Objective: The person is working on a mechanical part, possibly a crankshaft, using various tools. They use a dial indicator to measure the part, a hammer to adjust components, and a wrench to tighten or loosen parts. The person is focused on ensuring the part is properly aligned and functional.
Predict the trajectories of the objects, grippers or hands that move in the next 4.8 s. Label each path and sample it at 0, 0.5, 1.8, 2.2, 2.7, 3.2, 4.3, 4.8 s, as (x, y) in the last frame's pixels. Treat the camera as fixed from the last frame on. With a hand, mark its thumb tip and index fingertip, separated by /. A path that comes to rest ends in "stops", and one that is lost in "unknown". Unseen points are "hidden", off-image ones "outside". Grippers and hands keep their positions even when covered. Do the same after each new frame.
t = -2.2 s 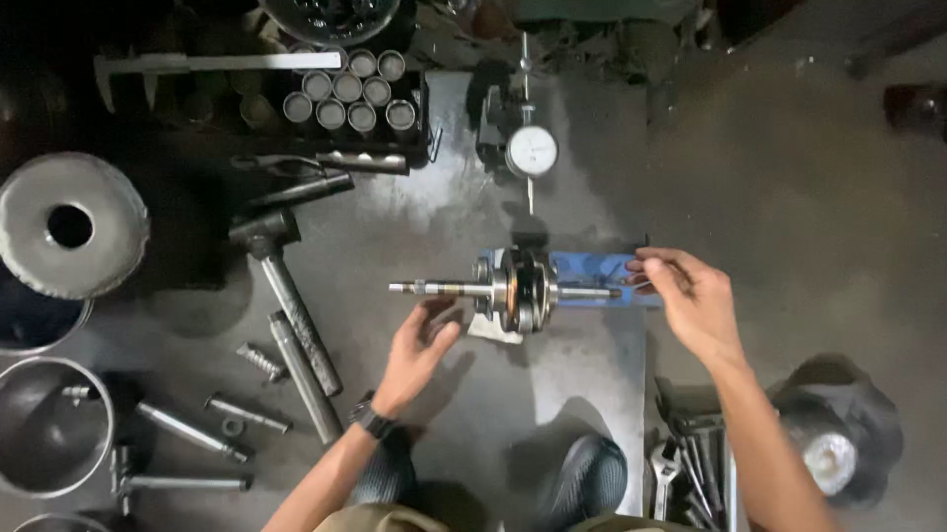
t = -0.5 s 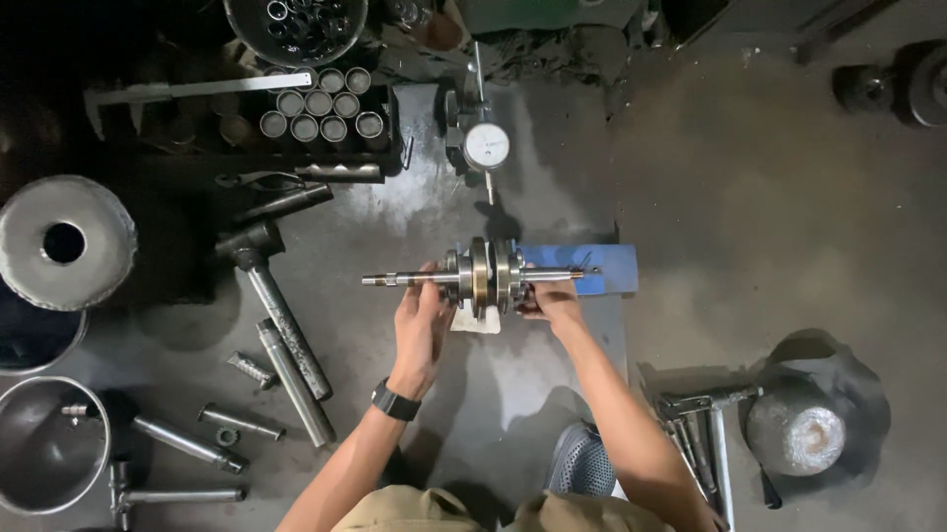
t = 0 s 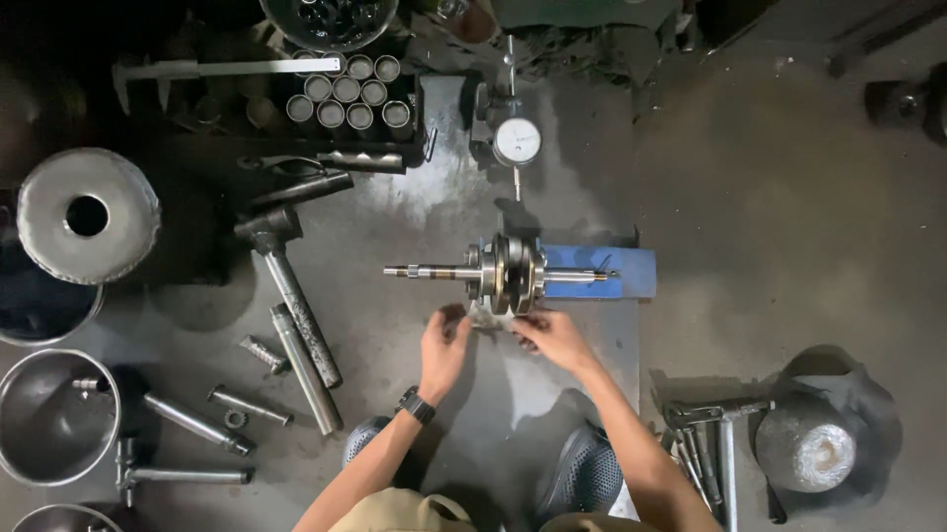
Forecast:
white paper scrap: (490, 319) (465, 362) (397, 261) stops
left hand: (464, 320)/(457, 306) (482, 387)/(467, 372) (443, 267)/(454, 248) (441, 269)/(454, 253) (446, 273)/(458, 260) stops
right hand: (518, 323)/(515, 326) (483, 411)/(483, 406) (535, 271)/(538, 274) (565, 278)/(571, 289) (578, 273)/(578, 257) (528, 294)/(534, 254) (519, 287)/(519, 253) (519, 290)/(515, 251)

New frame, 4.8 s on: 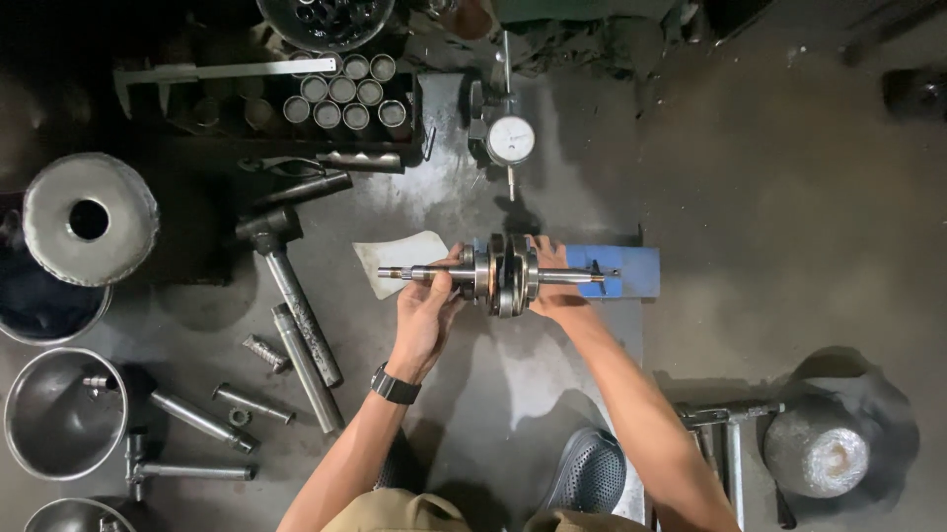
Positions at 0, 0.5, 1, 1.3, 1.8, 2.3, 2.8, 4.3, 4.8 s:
left hand: (442, 273)/(457, 262) (456, 276)/(453, 252) (480, 290)/(465, 251) (479, 289)/(465, 251) (479, 290)/(465, 254) (459, 280)/(460, 255) (444, 273)/(452, 260) stops
right hand: (518, 289)/(515, 250) (568, 263)/(571, 234) (584, 266)/(580, 283) (574, 287)/(573, 265) (581, 282)/(577, 273) (584, 276)/(579, 284) (575, 291)/(574, 268) (552, 325)/(554, 321) (584, 302)/(596, 284)

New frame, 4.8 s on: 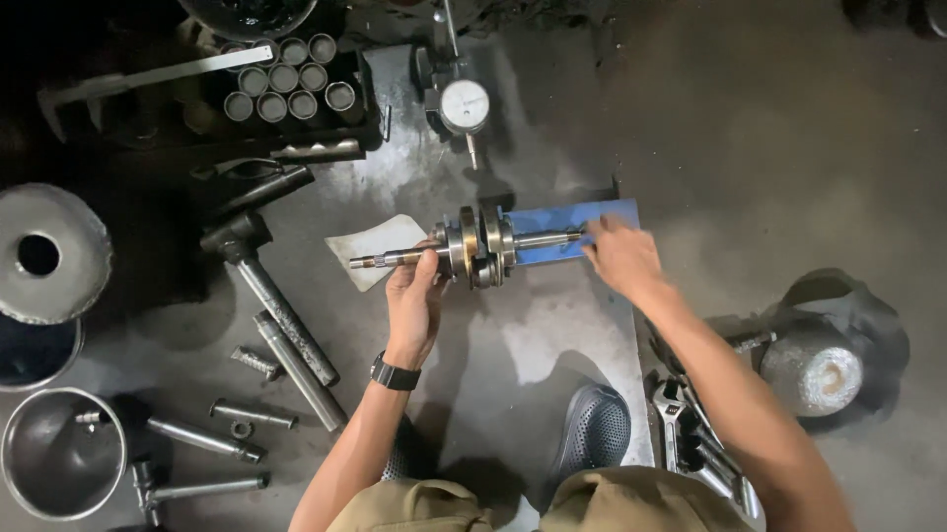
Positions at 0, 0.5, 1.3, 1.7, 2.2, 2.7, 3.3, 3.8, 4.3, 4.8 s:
steel crankshaft: (478, 247) (475, 244) (477, 244) (479, 245) (482, 250) (488, 245) (536, 262) stops
blue metal truing stand: (546, 233) (546, 233) (546, 233) (546, 233) (544, 231) (552, 230) (583, 244) stops
left hand: (427, 257)/(436, 243) (426, 254)/(434, 236) (429, 258)/(438, 240) (430, 256)/(436, 237) (482, 298)/(436, 208) (481, 279)/(462, 210) (529, 298)/(506, 229) (479, 274)/(483, 250) (478, 272)/(484, 255) (505, 283)/(483, 246)
right hand: (573, 262)/(583, 243) (588, 208)/(593, 218) (579, 241)/(594, 227) (570, 232)/(595, 241) (588, 272)/(567, 197) (589, 255)/(576, 210) (618, 272)/(607, 219) (601, 235)/(595, 265) (598, 245)/(595, 262) (610, 256)/(605, 251)

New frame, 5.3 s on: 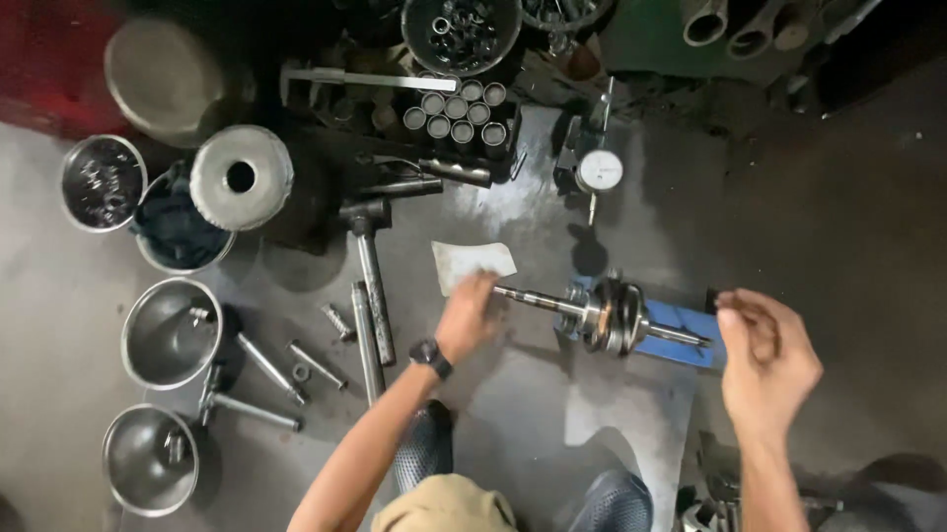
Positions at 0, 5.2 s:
dial indicator with magnetic base: (599, 170) (519, 235)
left hand: (508, 322)/(504, 287) (502, 231)/(521, 175)

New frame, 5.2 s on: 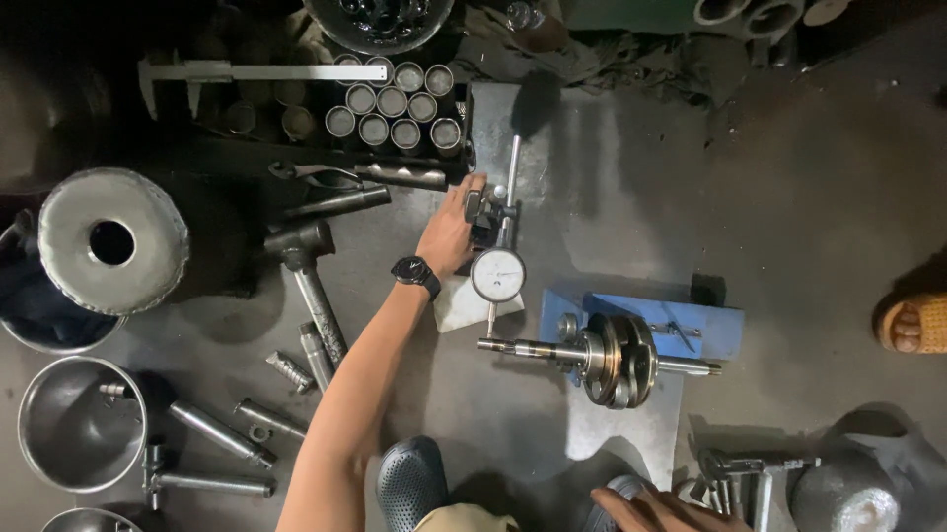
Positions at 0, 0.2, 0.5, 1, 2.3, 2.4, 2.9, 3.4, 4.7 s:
dial indicator with magnetic base: (497, 272) (498, 272) (494, 270) (496, 262) (500, 270) (502, 270) (498, 274) (498, 272) (479, 249)
left hand: (469, 242)/(484, 178) (470, 235)/(478, 176) (471, 233)/(475, 173) (471, 231)/(476, 172) (515, 225)/(525, 233) (518, 227)/(526, 234) (514, 226)/(520, 239) (511, 223)/(518, 235) (455, 224)/(475, 222)

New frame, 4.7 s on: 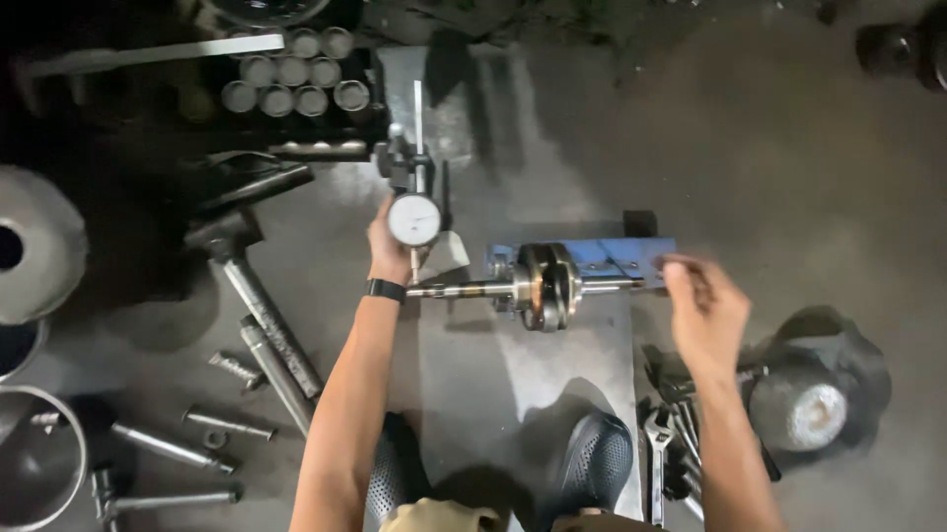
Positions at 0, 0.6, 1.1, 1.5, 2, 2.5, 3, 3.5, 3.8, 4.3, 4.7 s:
dial indicator with magnetic base: (414, 217) (422, 224) (431, 232) stops
left hand: (387, 197)/(407, 192) (398, 199)/(377, 155) (409, 198)/(391, 139) (404, 199)/(392, 141) (405, 202)/(393, 142) (406, 200)/(393, 140) (407, 201)/(393, 140) (411, 200)/(392, 141) (413, 197)/(392, 142) (411, 199)/(392, 141) (406, 202)/(392, 142)
right hand: (677, 266)/(674, 259) (633, 273)/(620, 269) (641, 275)/(630, 291) (640, 274)/(628, 294) (635, 276)/(631, 301) (629, 291)/(623, 290) (653, 269)/(629, 283) (633, 292)/(626, 292) (634, 289)/(624, 281) (633, 299)/(632, 290) (624, 300)/(622, 270)

